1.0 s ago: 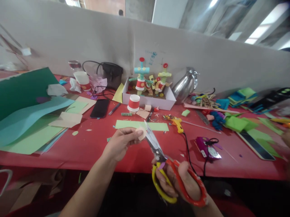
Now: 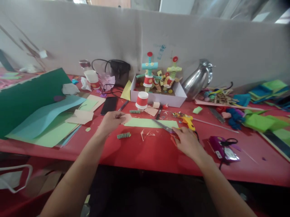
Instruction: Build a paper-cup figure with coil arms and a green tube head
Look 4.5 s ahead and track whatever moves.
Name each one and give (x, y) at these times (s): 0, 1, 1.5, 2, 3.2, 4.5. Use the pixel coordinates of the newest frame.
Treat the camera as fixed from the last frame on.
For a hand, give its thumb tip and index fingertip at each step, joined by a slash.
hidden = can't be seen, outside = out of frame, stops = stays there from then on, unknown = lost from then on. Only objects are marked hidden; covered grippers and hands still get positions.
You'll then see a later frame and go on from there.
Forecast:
scissors with red and yellow handles: (172, 132) (179, 127) stops
small tan paper cutout: (127, 118) (135, 127) stops
small tan paper cutout: hidden (152, 115) (157, 111) (156, 111) (155, 112) (152, 113)
green striped paper coil: (135, 112) (135, 110) (142, 108) (149, 112) (148, 113) (147, 114)
left hand: (129, 119)/(128, 118) (132, 113)/(133, 110) (143, 112)/(145, 109) (149, 116)/(151, 114) (152, 116)/(153, 114) (151, 118)/(149, 116)
right hand: (175, 136)/(173, 128) (152, 116)/(151, 117) (156, 111)/(155, 114) (155, 112)/(154, 113) (155, 113)/(154, 115) (152, 115)/(150, 115)

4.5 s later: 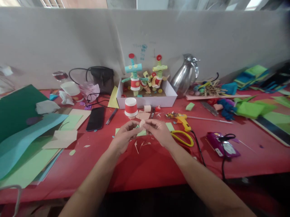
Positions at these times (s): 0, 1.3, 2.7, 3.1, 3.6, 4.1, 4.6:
scissors with red and yellow handles: (177, 136) (175, 143) (181, 194) (179, 190) (180, 194) (186, 189) (189, 178)
small tan paper cutout: (143, 123) (159, 142) (157, 149) (156, 148) (154, 150) (150, 148) (158, 163)
green striped paper coil: (136, 127) (154, 163) stops
left hand: (142, 129)/(140, 127) (161, 141)/(158, 144) (157, 148)/(154, 152) (155, 147)/(152, 149) (155, 148)/(150, 152) (150, 148)/(148, 148) (157, 162)/(156, 154)
right hand: (143, 125)/(142, 125) (171, 140)/(170, 134) outside/(169, 182) (189, 210)/(170, 183) (188, 209)/(171, 185) (201, 188)/(181, 204) (181, 175)/(176, 185)

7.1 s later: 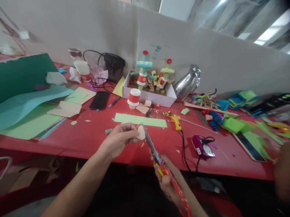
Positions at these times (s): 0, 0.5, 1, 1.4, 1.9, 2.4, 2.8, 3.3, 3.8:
scissors with red and yellow handles: hidden hidden (160, 166) (165, 139) (162, 132) (166, 135) stops
small tan paper cutout: (141, 133) (139, 132) (137, 130) (140, 127) (145, 128) (160, 126) (161, 102) (152, 106) (150, 108)
green striped paper coil: (146, 138) (146, 138) (146, 138) (146, 138) (146, 138) (149, 136) (151, 104) (147, 107) (148, 108)
left hand: (141, 132)/(137, 134) (139, 130)/(135, 132) (138, 128)/(135, 130) (138, 125)/(137, 127) (143, 127)/(144, 130) (143, 138)/(149, 136) (149, 111)/(152, 106) (145, 111)/(147, 109) (147, 112)/(147, 111)

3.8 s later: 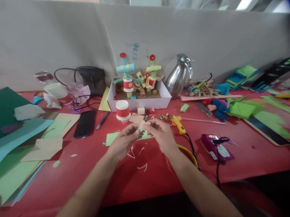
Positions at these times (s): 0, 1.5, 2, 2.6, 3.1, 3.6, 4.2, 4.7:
green striped paper coil: (139, 130) (124, 129) (129, 128) (132, 129) (132, 130) (133, 130) (127, 125) (126, 124)
yellow hot glue gun: (177, 122) (178, 118) (173, 118) (168, 129) (167, 130) (167, 128) (177, 120) (179, 124)
left hand: (140, 131)/(141, 127) (134, 129)/(132, 128) (135, 129)/(136, 123) (133, 131)/(132, 126) (134, 132)/(133, 127) (134, 132)/(133, 127) (129, 127)/(127, 122) (127, 127)/(126, 122)
right hand: (144, 126)/(146, 126) (176, 124)/(176, 122) (168, 124)/(171, 123) (167, 139)/(164, 139) (166, 139)/(165, 140) (167, 138)/(166, 139) (179, 120)/(180, 124) (145, 135)/(144, 135)

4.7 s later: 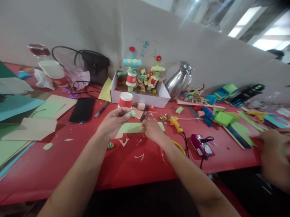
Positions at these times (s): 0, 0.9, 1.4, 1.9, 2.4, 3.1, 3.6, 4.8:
small tan paper cutout: hidden (145, 120) (145, 118) (150, 113) (147, 113) (148, 114) (144, 113) (142, 116)
green striped paper coil: (131, 113) (135, 118) stops
left hand: (132, 116)/(130, 111) (136, 120)/(135, 116) (136, 120)/(136, 117) (137, 120)/(136, 116) (138, 120)/(136, 117) (137, 119)/(136, 115) (138, 120)/(136, 116) (140, 121)/(138, 117)
right hand: (143, 128)/(142, 128) (141, 123)/(148, 120) (143, 120)/(146, 119) (147, 116)/(146, 118) (147, 116)/(146, 115) (145, 118)/(145, 118) (147, 117)/(146, 116) (143, 119)/(143, 123)

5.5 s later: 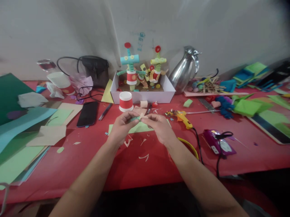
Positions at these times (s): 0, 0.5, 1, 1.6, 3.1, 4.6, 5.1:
small tan paper cutout: (142, 116) (142, 117) (139, 113) (136, 110) (143, 116) (135, 111) (142, 120)
left hand: (140, 120)/(138, 116) (140, 120)/(139, 117) (136, 117)/(134, 113) (133, 114)/(133, 115) (140, 120)/(140, 115) (135, 118)/(132, 115) (137, 125)/(140, 122)
right hand: (142, 119)/(143, 121) (141, 119)/(142, 121) (150, 113)/(145, 116) (143, 118)/(139, 112) (142, 117)/(141, 118) (148, 112)/(147, 118) (152, 113)/(151, 112)

